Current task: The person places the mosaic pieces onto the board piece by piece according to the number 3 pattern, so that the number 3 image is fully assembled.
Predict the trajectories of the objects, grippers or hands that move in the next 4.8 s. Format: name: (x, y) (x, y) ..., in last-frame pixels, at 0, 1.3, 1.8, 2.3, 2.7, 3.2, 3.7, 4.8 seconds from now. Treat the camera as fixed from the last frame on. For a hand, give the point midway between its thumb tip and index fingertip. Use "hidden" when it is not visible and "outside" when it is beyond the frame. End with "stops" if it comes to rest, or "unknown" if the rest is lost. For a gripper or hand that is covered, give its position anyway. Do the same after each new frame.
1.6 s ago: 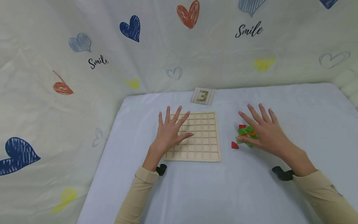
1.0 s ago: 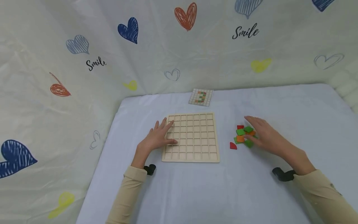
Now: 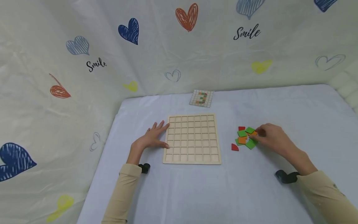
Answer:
wooden grid board: (192, 139) (202, 137) stops
orange square tile: (255, 134) (244, 125) (230, 120) (215, 117) (204, 117) (193, 121) (187, 123) (187, 124)
left hand: (173, 135) (183, 134) (182, 134) unknown
right hand: (260, 136) (250, 126) (236, 121) (219, 118) (210, 118) (198, 121) (192, 123) (196, 122)

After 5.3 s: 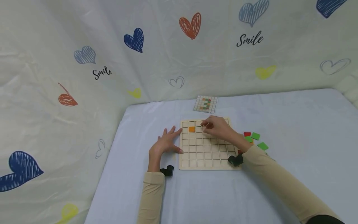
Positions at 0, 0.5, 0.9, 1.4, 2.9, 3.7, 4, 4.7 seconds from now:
right hand: (208, 129) (201, 129) (195, 130) (195, 130) (203, 129) (214, 129) (223, 131) (241, 134)

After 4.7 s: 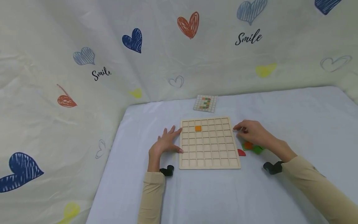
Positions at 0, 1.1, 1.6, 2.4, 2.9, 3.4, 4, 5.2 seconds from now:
green square tile: hidden (249, 136) (240, 133) (225, 129) (217, 127) (209, 127) (204, 127) (204, 128)
right hand: (241, 133) (252, 136) (247, 132) (232, 129) (224, 127) (216, 126) (211, 127) (211, 127)

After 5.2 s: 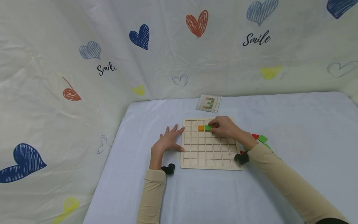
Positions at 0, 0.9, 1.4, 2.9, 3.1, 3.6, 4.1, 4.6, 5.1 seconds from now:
red quarter-circle tile: (256, 136) hidden hidden hidden hidden (250, 133) (242, 130) (234, 129) (223, 127)
right hand: (214, 128) (237, 132) (252, 134) (258, 139) (257, 139) (251, 136) (246, 132) (236, 128) (226, 126)

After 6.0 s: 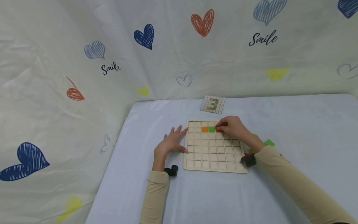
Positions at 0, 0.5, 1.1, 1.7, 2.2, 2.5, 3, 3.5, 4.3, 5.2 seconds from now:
green square tile: (251, 152) (251, 152) (251, 152) (251, 152) (253, 152) (254, 151) (252, 149) (247, 143) (233, 136) (222, 134)
right hand: (222, 128) (223, 128) (234, 131) (251, 140) (257, 153) (258, 153) (257, 150) (254, 144) (240, 136) (229, 135)

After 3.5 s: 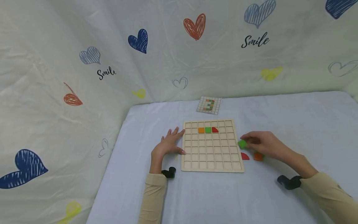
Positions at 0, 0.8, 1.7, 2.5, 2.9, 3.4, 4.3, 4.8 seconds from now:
green square tile: (242, 144) (228, 137) (218, 135) stops
right hand: (248, 144) (235, 137) (224, 135) (222, 136) (223, 136) (228, 137) (250, 140) (259, 145)

